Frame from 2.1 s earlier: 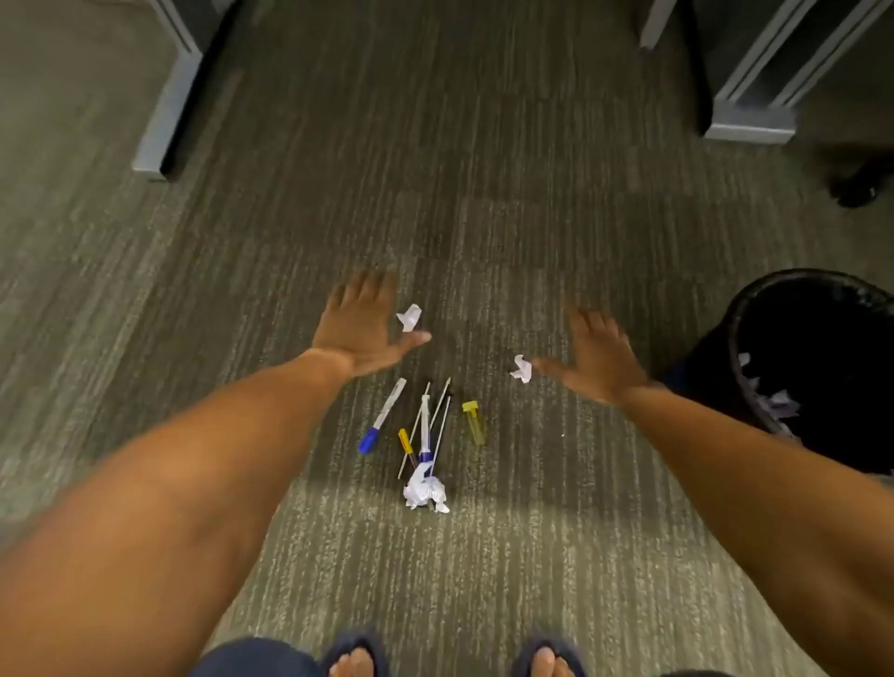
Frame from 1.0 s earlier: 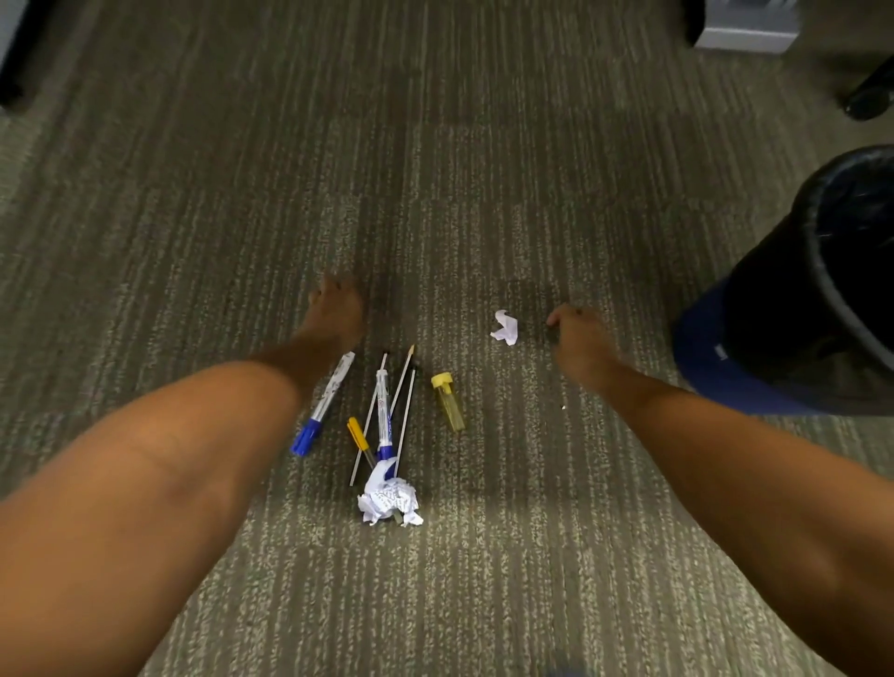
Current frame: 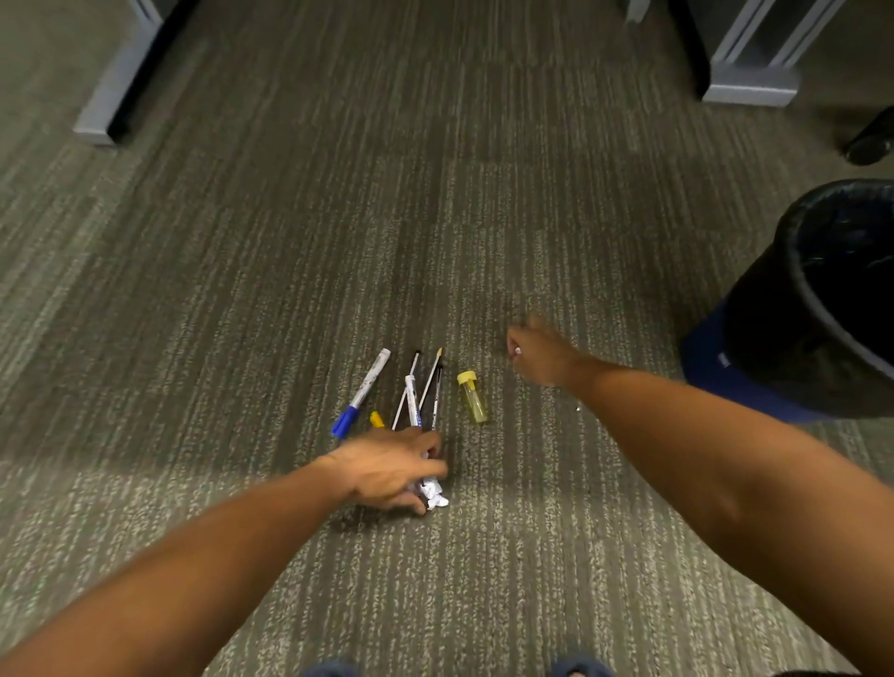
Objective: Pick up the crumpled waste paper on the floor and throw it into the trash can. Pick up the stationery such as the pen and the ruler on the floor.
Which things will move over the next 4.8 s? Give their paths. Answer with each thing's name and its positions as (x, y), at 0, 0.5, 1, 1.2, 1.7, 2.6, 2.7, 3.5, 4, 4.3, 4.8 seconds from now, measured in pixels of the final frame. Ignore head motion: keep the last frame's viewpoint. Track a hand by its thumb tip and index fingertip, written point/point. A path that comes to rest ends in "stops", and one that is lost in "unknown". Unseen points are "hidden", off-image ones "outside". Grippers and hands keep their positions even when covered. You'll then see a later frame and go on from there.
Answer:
small crumpled white paper: (518, 350) (550, 357) (624, 280) (724, 231) outside hidden hidden hidden hidden hidden hidden
large crumpled white paper: (430, 491) (436, 446) (541, 290) (633, 237) hidden hidden hidden hidden hidden hidden hidden
left hand: (426, 508)/(437, 470) (435, 448)/(431, 442) (565, 297)/(572, 288) (672, 257)/(664, 247) outside (616, 185)/(602, 171) (519, 208)/(508, 204) (357, 371)/(346, 367) (379, 395)/(359, 376) (362, 396)/(355, 384) (348, 417)/(358, 411)
right hand: (528, 360)/(516, 359) (574, 371)/(543, 361) (617, 288)/(618, 269) (703, 241)/(718, 223) outside (753, 193)/(802, 161) (644, 224)/(685, 179) (476, 368)/(467, 366) (461, 400)/(465, 381) (468, 402)/(474, 365) (466, 391)/(467, 393)

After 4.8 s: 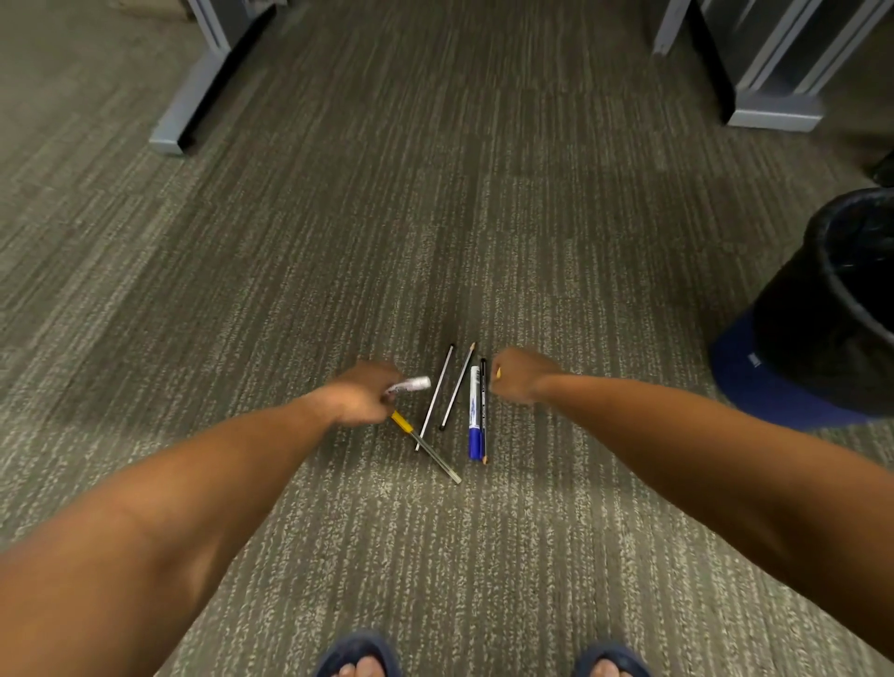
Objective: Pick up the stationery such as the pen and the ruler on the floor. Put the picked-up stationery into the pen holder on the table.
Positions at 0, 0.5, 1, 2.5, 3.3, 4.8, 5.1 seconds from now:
white marker with blue cap: (402, 387) (434, 444) (406, 345) (473, 366) (454, 272) hidden hidden
white marker with blue cap: (475, 412) (475, 412) (475, 412) (470, 410) (452, 296) hidden hidden
pen with yellow cap: (425, 445) (432, 471) (404, 336) (464, 354) hidden hidden hidden
thin silver pen with black tip: (434, 396) (434, 396) (434, 396) (475, 347) (461, 245) hidden hidden
black and silver pencil: (458, 385) (458, 385) (458, 385) (545, 351) (543, 286) hidden hidden
black and silver pencil: (485, 410) (491, 413) (505, 374) (559, 375) (559, 308) hidden hidden
small yellow tube with cap: (499, 373) hidden hidden hidden (559, 323) hidden hidden
left hand: (387, 401)/(397, 396) (414, 453)/(438, 438) (401, 366)/(398, 356) (482, 396)/(453, 386) (458, 288)/(449, 315) unknown
right hand: (500, 383)/(500, 385) (475, 392)/(494, 392) (480, 357)/(484, 365) (520, 357)/(533, 364) (505, 266)/(526, 294) unknown

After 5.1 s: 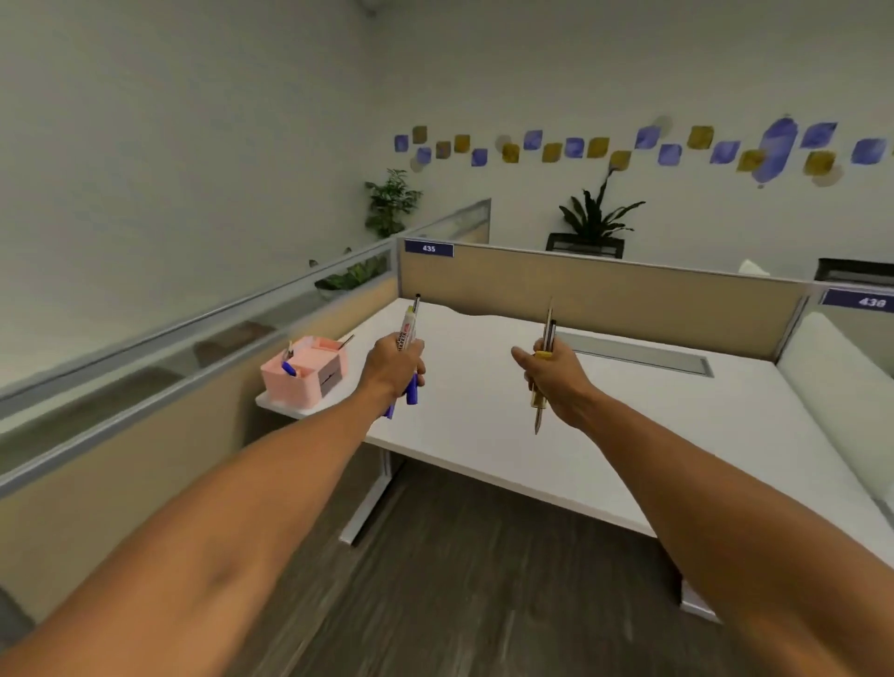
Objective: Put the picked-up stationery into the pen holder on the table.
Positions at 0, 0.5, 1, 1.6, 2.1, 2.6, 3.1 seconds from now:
white marker with blue cap: (402, 342) (299, 286) (278, 294) (263, 322) (275, 339) stops
white marker with blue cap: (411, 359) (306, 301) (286, 305) (274, 332) (283, 347) (282, 348) hidden
thin silver pen with black tip: (415, 306) (297, 255) (276, 269) (260, 302) (275, 322) (275, 334) (279, 339)
black and silver pencil: (543, 352) (409, 296) (363, 280) (326, 293) (325, 298) (326, 307) (326, 309)
black and silver pencil: (545, 377) (411, 322) (365, 298) (328, 306) (327, 312) (328, 321) (327, 325)
small yellow tube with cap: (539, 380) (409, 321) (362, 303) (325, 310) (323, 319) (323, 317) (322, 325)
left hand: (417, 338)/(419, 344) (312, 278)/(316, 300) (287, 285)/(290, 301) (274, 315)/(271, 328) (286, 334)/(285, 346) (285, 339)/(282, 333) (287, 340)/(282, 332)
right hand: (514, 351)/(531, 353) (389, 296)/(401, 305) (354, 290)/(355, 287) (317, 304)/(319, 299) (315, 309)/(317, 303) (313, 317)/(321, 310) (313, 327)/(322, 316)

